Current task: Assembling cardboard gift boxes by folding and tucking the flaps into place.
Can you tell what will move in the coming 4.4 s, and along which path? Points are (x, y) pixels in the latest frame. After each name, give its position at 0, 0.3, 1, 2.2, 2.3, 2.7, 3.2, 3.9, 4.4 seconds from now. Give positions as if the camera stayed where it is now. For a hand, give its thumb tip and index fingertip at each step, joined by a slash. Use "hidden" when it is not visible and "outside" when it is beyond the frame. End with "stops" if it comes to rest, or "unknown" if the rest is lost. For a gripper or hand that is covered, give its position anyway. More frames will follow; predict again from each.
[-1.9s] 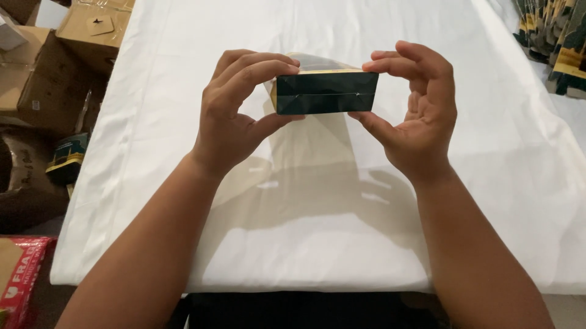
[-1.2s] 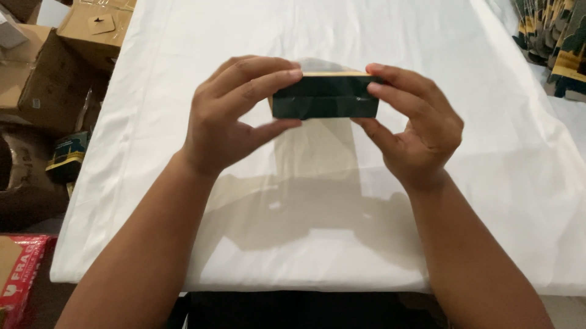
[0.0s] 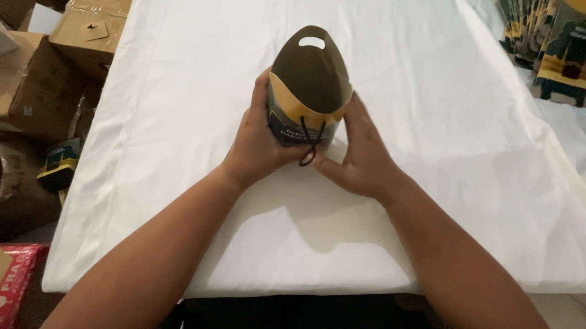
dark green and gold cardboard gift box with cord handle: (309, 99) (310, 98) (308, 96) (307, 106) (306, 107) (308, 107) (313, 109) (315, 112) (326, 97)
left hand: (318, 145)/(283, 67) (318, 143)/(281, 67) (316, 141)/(277, 68) (303, 114)/(298, 78) (298, 107)/(299, 73) (284, 98)/(293, 84) (282, 100)/(294, 92) (292, 107)/(274, 90) (319, 156)/(316, 80)
right hand: (309, 151)/(323, 87) (335, 132)/(367, 53) (349, 29)/(352, 25) (337, 102)/(335, 79) (338, 103)/(336, 74) (339, 111)/(343, 78) (341, 114)/(347, 83) (347, 108)/(369, 83) (331, 155)/(356, 84)

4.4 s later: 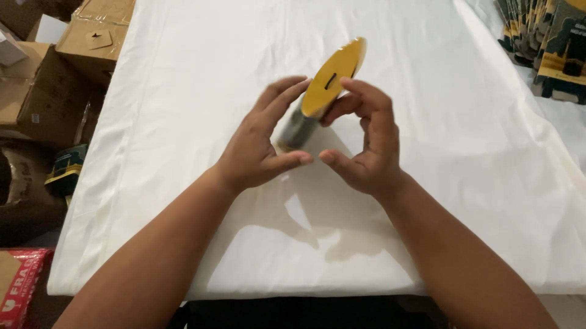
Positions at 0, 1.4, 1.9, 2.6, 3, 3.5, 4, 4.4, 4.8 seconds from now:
dark green and gold cardboard gift box with cord handle: (318, 99) (311, 117) (310, 124) (301, 117) (299, 118) (314, 115) (317, 118) (330, 112) (307, 96)
left hand: (312, 157)/(309, 82) (303, 129)/(279, 72) (299, 113)/(311, 100) (281, 106)/(273, 106) (278, 106)/(266, 107) (307, 128)/(285, 126) (311, 134)/(294, 128) (299, 129)/(290, 115) (283, 102)/(238, 41)
right hand: (324, 156)/(347, 85) (339, 111)/(340, 85) (322, 115)/(307, 89) (346, 101)/(345, 90) (342, 103)/(342, 95) (341, 105)/(329, 103) (329, 114)/(337, 127) (375, 119)/(389, 123) (371, 108)/(411, 44)

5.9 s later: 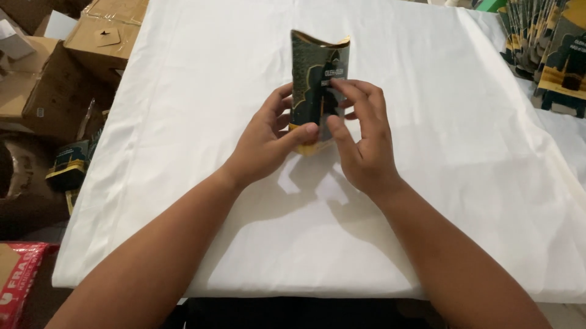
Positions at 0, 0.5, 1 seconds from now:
dark green and gold cardboard gift box with cord handle: (318, 90) (318, 102) (84, 45)
left hand: (319, 130)/(305, 85) (313, 128)/(304, 90) (21, 45)/(25, 31)
right hand: (332, 118)/(334, 81) (338, 110)/(361, 77) (310, 138)/(307, 135)

